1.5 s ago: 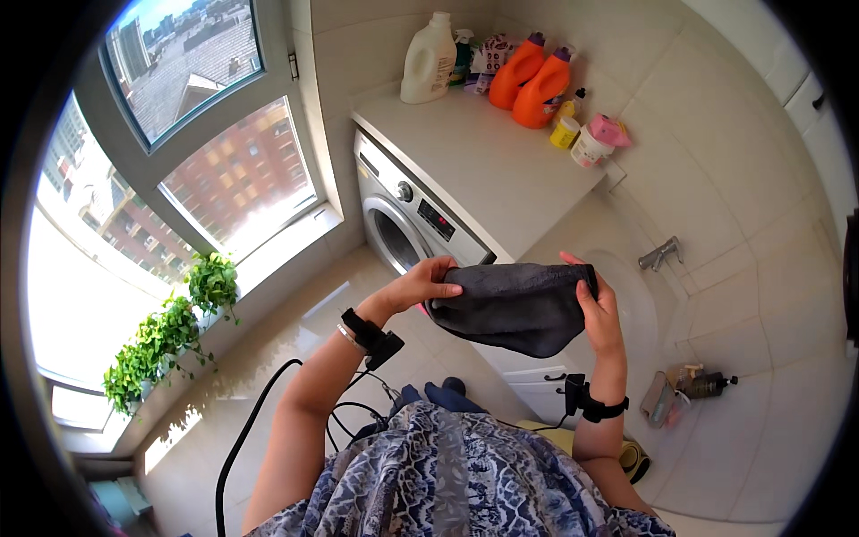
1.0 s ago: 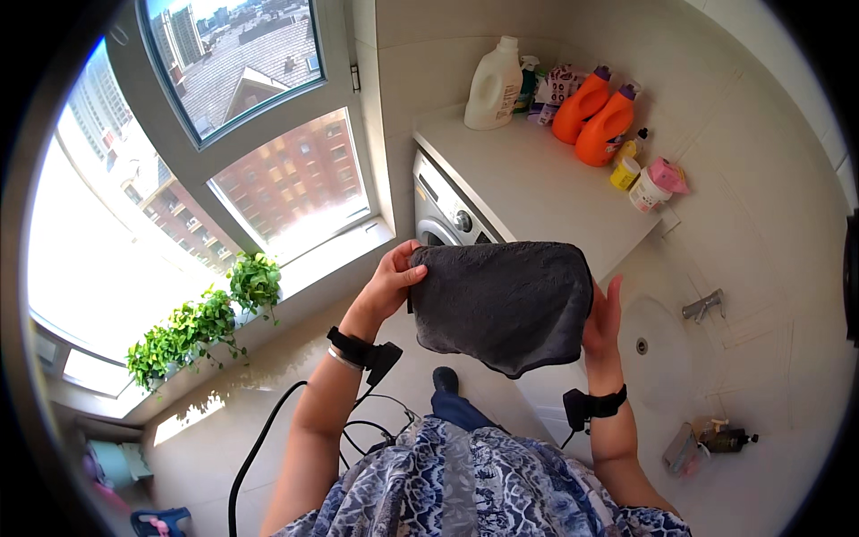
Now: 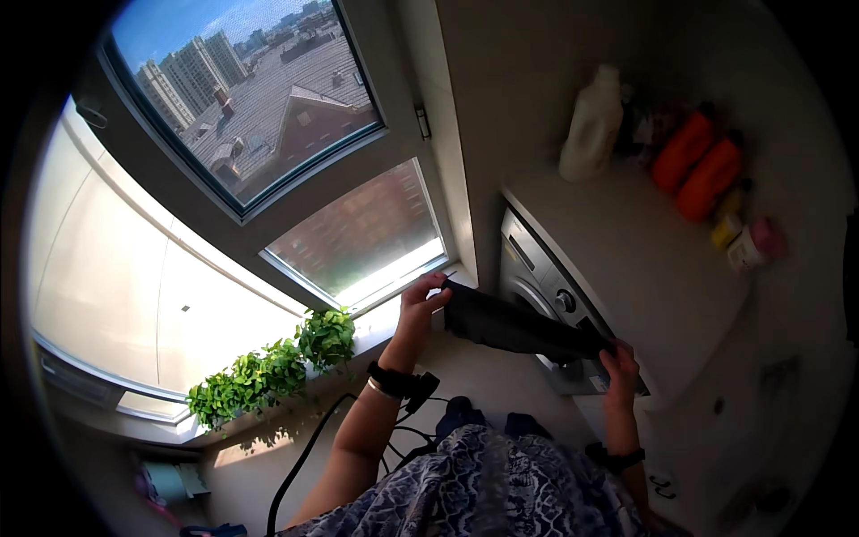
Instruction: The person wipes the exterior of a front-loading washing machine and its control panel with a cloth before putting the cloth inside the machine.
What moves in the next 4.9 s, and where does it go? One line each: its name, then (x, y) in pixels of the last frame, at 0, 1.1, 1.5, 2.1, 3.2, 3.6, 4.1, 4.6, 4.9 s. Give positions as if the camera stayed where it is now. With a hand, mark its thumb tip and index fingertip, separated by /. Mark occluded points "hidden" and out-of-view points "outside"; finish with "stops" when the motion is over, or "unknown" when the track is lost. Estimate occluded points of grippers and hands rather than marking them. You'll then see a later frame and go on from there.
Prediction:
dark grey and pink cleaning cloth: (521, 328) (557, 375) (602, 422) (604, 355) (545, 269) (510, 234) (564, 290) (524, 214) (501, 168)
left hand: (445, 290)/(446, 285) (546, 377)/(552, 358) (565, 393)/(575, 388) (504, 308)/(512, 303) (461, 272)/(470, 267) (450, 263)/(457, 260) (455, 257)/(464, 253) (442, 255)/(451, 250) (427, 250)/(434, 246)
right hand: (604, 354)/(607, 341) (580, 415)/(573, 401) (611, 426)/(626, 415) (581, 340)/(612, 333) (529, 255)/(549, 250) (497, 232)/(508, 216) (546, 294)/(573, 288) (498, 212)/(531, 199) (476, 168)/(508, 146)

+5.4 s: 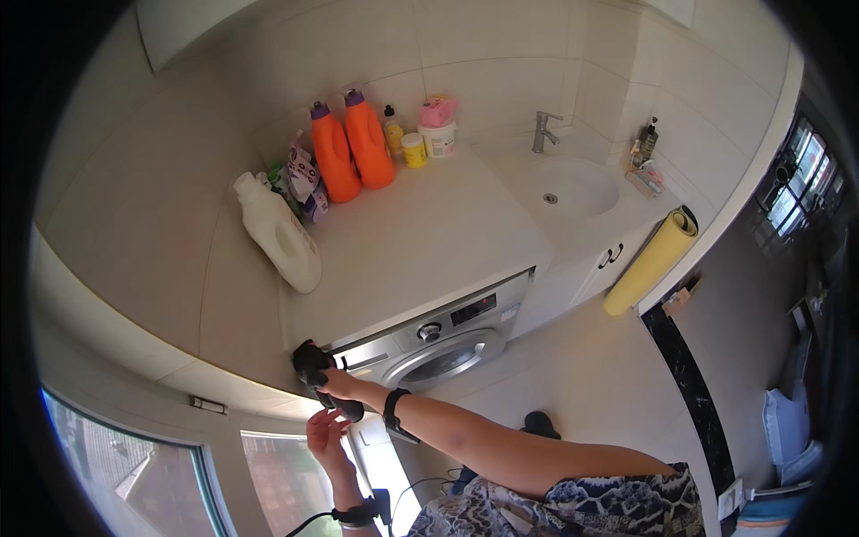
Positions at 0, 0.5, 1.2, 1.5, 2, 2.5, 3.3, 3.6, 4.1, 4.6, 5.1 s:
dark grey and pink cleaning cloth: (319, 372) (420, 313) (579, 259) (583, 301) (532, 284) (531, 280) (515, 300) (518, 284) (515, 285) (516, 290) (470, 329)
left hand: (334, 422)/(326, 411) (401, 350)/(376, 333) (313, 334)/(300, 328) (319, 350)/(312, 340) (322, 345)/(318, 331) (321, 334)/(317, 321) (313, 336)/(312, 317) stops
right hand: (315, 391)/(309, 376) (422, 337)/(397, 309) (587, 271)/(585, 251) (590, 292)/(590, 282) (534, 292)/(537, 274) (526, 274)/(519, 263) (505, 309)/(507, 291) (496, 291)/(506, 273) (493, 292)/(498, 276) (495, 295)/(505, 278) (461, 354)/(452, 330)

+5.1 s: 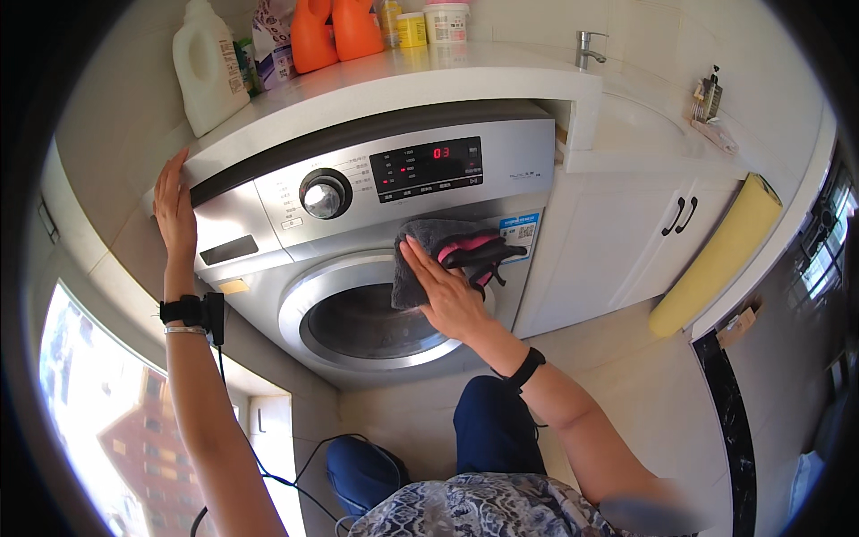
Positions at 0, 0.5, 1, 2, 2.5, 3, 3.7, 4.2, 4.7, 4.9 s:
dark grey and pink cleaning cloth: (447, 259) (478, 255) (520, 237) (532, 201) (415, 247) (398, 247) (336, 277) (291, 325) (251, 216) (219, 235)
left hand: (179, 187)/(184, 151) (184, 180)/(189, 147) (178, 181)/(182, 148) (183, 182)/(182, 152) (184, 181)/(182, 151) (189, 179)/(187, 147) (294, 295)/(319, 292) (245, 307)/(276, 288) (300, 234)/(271, 188) (258, 241)/(225, 207)
right hand: (423, 309)/(410, 247) (432, 279)/(445, 229) (466, 250)/(507, 205) (474, 211)/(519, 168) (397, 294)/(379, 246) (371, 289)/(364, 237) (320, 317)/(310, 276) (422, 216)/(402, 162) (512, 66)/(500, 49) (509, 66)/(497, 51)

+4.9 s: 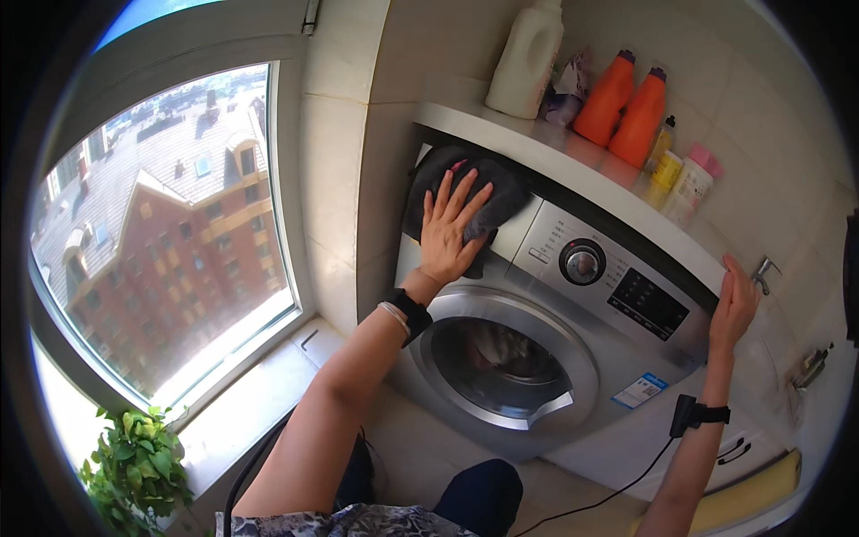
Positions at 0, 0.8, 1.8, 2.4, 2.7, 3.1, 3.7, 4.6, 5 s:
dark grey and pink cleaning cloth: (463, 199) (426, 190) (532, 322) (530, 321) (503, 295) (544, 322) (503, 284) (507, 268) (507, 264)
left hand: (486, 235)/(491, 187) (448, 210)/(440, 167) (546, 369)/(557, 312) (538, 365)/(562, 311) (497, 337)/(523, 292) (539, 358)/(567, 313) (511, 332)/(532, 281) (508, 300)/(542, 251) (506, 296)/(546, 253)

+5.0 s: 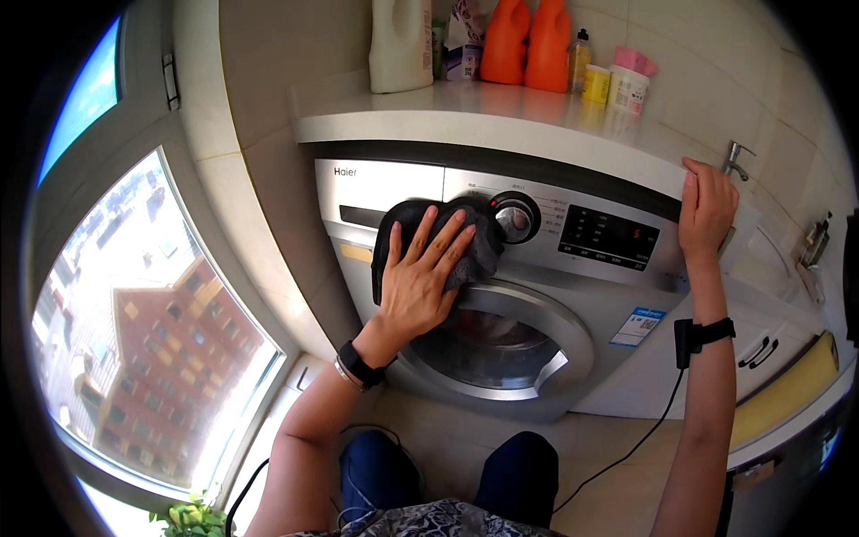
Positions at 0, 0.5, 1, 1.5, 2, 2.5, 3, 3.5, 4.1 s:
dark grey and pink cleaning cloth: (438, 248) (435, 254) (429, 263) (431, 276) (454, 277) (399, 281) (377, 270) (350, 272) (345, 272)
left hand: (452, 281)/(474, 222) (438, 285)/(469, 227) (425, 286)/(448, 232) (453, 298)/(447, 238) (470, 306)/(477, 246) (415, 294)/(396, 245) (413, 265)/(402, 217) (374, 243)/(372, 214) (372, 259)/(377, 218)

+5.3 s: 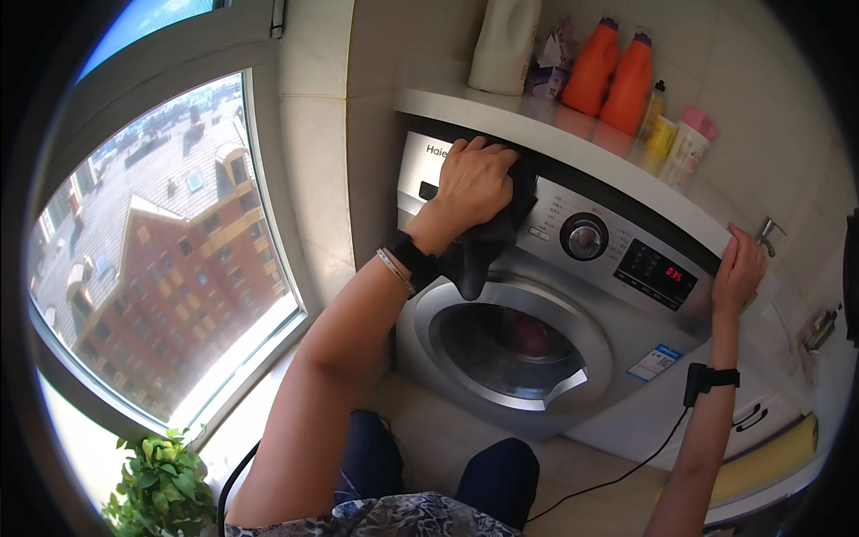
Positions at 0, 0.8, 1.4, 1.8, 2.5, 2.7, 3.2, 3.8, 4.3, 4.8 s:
dark grey and pink cleaning cloth: (486, 217) (461, 204) (507, 218) (410, 249) (427, 370) (420, 392) (402, 335) (425, 245) (475, 263) (559, 325)
left hand: (496, 175)/(506, 155) (506, 155)/(485, 161) (531, 184)/(547, 176) (390, 186)/(403, 178) (408, 340)/(424, 348) (412, 359)/(423, 368) (383, 307)/(400, 306) (481, 266)/(471, 248) (516, 297)/(517, 275) (548, 337)/(562, 306)

